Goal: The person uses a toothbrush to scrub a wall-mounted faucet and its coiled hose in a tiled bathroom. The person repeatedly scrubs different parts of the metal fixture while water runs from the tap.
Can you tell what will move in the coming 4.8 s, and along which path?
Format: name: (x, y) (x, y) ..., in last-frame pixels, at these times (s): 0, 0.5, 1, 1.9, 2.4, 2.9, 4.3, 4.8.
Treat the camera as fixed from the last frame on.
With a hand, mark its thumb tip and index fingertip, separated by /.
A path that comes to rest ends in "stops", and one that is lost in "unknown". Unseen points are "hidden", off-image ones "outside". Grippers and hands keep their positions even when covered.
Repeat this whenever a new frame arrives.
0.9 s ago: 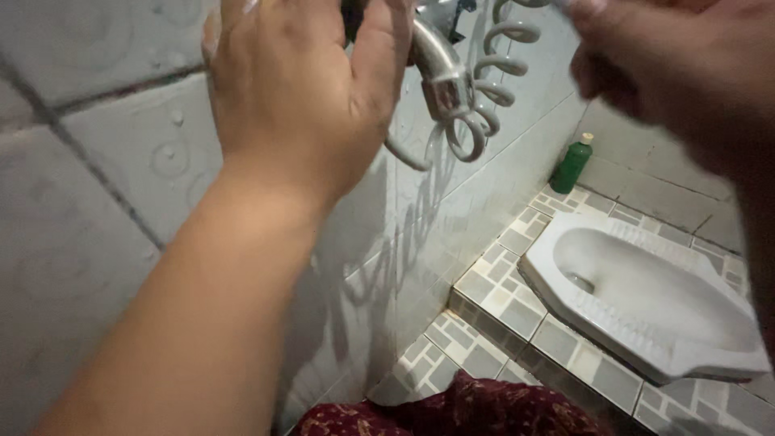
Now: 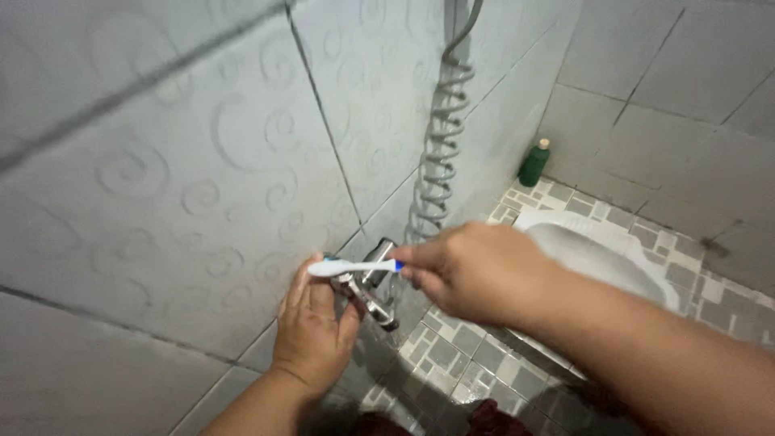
white and blue toothbrush: (369, 266) (381, 266) (369, 257) (375, 175) (300, 113) (313, 147) (304, 139) (302, 141)
left hand: (359, 305)/(330, 263) (368, 302)/(337, 254) (371, 313)/(326, 265) (356, 195)/(302, 166) (289, 136)/(262, 138) (276, 161)/(250, 170) (270, 182)/(270, 189) (265, 174)/(260, 181)
right hand: (404, 276)/(386, 260) (419, 277)/(405, 265) (397, 271)/(394, 260) (433, 195)/(392, 178) (375, 149)/(333, 136) (373, 168)/(334, 149) (359, 157)/(329, 143) (363, 167)/(331, 149)

